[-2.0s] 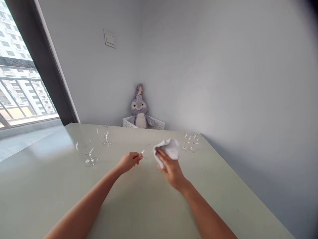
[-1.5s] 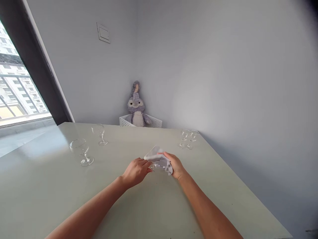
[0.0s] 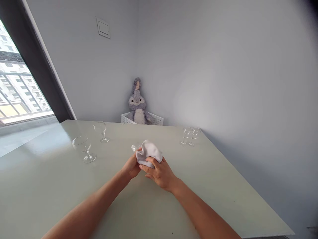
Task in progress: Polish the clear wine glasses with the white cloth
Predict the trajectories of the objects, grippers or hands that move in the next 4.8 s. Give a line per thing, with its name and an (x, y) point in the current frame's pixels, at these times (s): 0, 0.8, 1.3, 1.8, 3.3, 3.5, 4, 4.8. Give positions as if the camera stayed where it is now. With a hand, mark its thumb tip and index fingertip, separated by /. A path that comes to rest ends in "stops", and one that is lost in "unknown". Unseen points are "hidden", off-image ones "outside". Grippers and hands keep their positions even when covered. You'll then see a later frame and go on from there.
white cloth: (149, 153) (150, 177) (154, 182) (154, 182) (159, 164) (162, 169) (165, 162) (156, 178)
clear wine glass: (138, 152) (139, 150) (162, 148) (177, 135) stops
clear wine glass: (84, 149) (84, 149) (84, 149) (84, 149) (84, 147) (85, 147) (146, 149) (155, 158)
left hand: (142, 148)/(146, 152) (147, 153)/(139, 144) (157, 166)/(150, 149) (153, 166)/(154, 154) (95, 150)/(81, 148) (95, 149)/(88, 147) (149, 155)/(144, 143) (150, 162)/(151, 155)
right hand: (150, 171)/(144, 165) (153, 158)/(149, 171) (161, 153)/(159, 152) (174, 140)/(173, 142) (166, 152)/(162, 155) (168, 152)/(164, 154) (166, 157)/(166, 147) (159, 165)/(156, 162)

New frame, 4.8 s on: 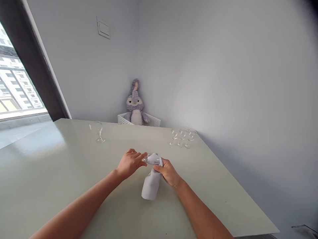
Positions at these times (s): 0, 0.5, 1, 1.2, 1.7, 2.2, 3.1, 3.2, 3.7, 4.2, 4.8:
white cloth: (152, 179) (154, 175) (154, 175) (152, 179) (166, 149) (159, 163) (147, 174) (151, 170) (147, 167) (142, 183) (149, 193)
clear wine glass: (151, 159) (152, 160) (153, 161) (151, 164) (145, 154) (158, 166) (147, 155) (147, 155) (141, 151) (134, 148) (154, 155)
left hand: (146, 163)/(147, 157) (147, 163)/(148, 157) (148, 165)/(149, 158) (146, 166)/(144, 165) (141, 159)/(139, 162) (151, 170)/(155, 161) (152, 159)/(152, 151) (152, 159)/(149, 151) unknown
right hand: (155, 166)/(153, 163) (157, 162)/(155, 160) (157, 160)/(154, 159) (152, 174)/(149, 170) (159, 161)/(156, 151) (162, 155)/(158, 159) (151, 163)/(148, 167) (156, 158)/(153, 162) (148, 173)/(144, 170) (146, 168)/(138, 176) (155, 162)/(155, 163)

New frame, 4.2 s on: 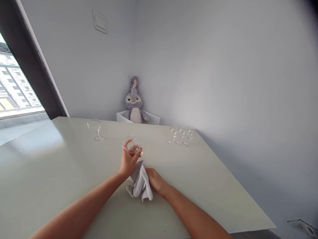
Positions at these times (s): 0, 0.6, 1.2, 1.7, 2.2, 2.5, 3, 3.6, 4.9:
white cloth: (141, 181) (148, 191) (148, 191) (148, 191) (143, 186) (152, 173) (150, 165) (150, 168) hidden
clear wine glass: (132, 146) (152, 152) (175, 141) stops
clear wine glass: (96, 130) (96, 130) (96, 130) (96, 130) (95, 129) (119, 133) (142, 154) (150, 160) (145, 164)
left hand: (141, 150)/(133, 142) (152, 163)/(147, 148) (149, 164)/(150, 154) (133, 148)/(130, 143) (104, 131)/(94, 129) (123, 138)/(119, 136) (141, 159)/(141, 148) (143, 162)/(148, 156) (140, 163)/(143, 171)
right hand: (144, 166)/(137, 174) (154, 159)/(154, 161) (174, 147)/(174, 151) (170, 149)/(170, 154) (145, 169)/(149, 172) (159, 156)/(154, 160) (156, 160)/(151, 153) (151, 167)/(149, 171) unknown

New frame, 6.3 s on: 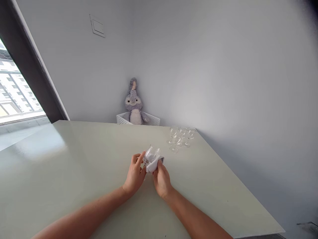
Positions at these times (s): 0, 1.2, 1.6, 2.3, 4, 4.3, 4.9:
white cloth: (154, 164) (151, 164) (150, 166) (149, 163) hidden (151, 172) (156, 179)
clear wine glass: (151, 157) (135, 151) (137, 160) (138, 165) (126, 145) (145, 155) (159, 163)
left hand: (146, 167)/(147, 152) (139, 156)/(136, 147) (146, 167)/(143, 156) (147, 166)/(148, 163) (136, 152)/(139, 152) (145, 162)/(145, 150) (156, 179)/(151, 156)
right hand: (158, 159)/(151, 158) (156, 158)/(151, 160) (147, 166)/(145, 163) (148, 165)/(145, 162) unknown

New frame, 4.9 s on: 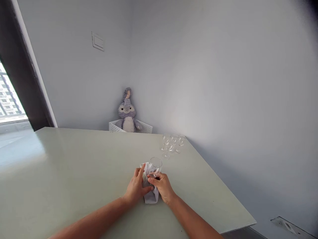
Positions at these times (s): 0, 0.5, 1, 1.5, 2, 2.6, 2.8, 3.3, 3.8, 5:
white cloth: (150, 186) (153, 191) (153, 191) (152, 193) (154, 188) (139, 179) (141, 173) (126, 145) (59, 147) (134, 190)
clear wine glass: (155, 169) (180, 162) (179, 149) stops
left hand: (151, 186)/(146, 163) (151, 195)/(152, 186) (150, 192)/(151, 185) (143, 175)/(144, 166) (146, 174)/(152, 173) (143, 195)/(147, 181) (151, 190)/(154, 173) (135, 149)/(135, 145) (80, 146)/(75, 143) (137, 232)/(145, 198)
right hand: (149, 178)/(148, 175) (173, 167)/(172, 168) (176, 153)/(176, 155) (176, 162)/(174, 167) (164, 178)/(161, 179) (162, 172)/(158, 169) (161, 170)/(158, 171) (161, 171)/(159, 175) stops

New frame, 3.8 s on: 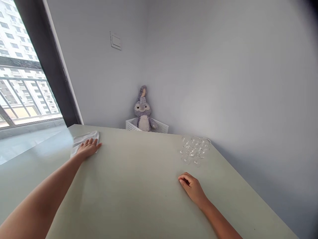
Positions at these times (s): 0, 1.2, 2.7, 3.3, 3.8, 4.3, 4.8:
white cloth: (84, 143) (152, 197) (154, 203) (162, 157) (163, 146) (169, 193) (229, 205)
left hand: (101, 143)/(97, 140) outside/(164, 208) (164, 216)/(162, 189) (154, 204)/(158, 188) (148, 184)/(152, 181) stops
right hand: (181, 179)/(179, 183) (180, 180)/(177, 181) (170, 193)/(165, 188) (158, 154)/(162, 151) (158, 145)/(161, 141) (164, 194)/(162, 176) (222, 200)/(223, 188)

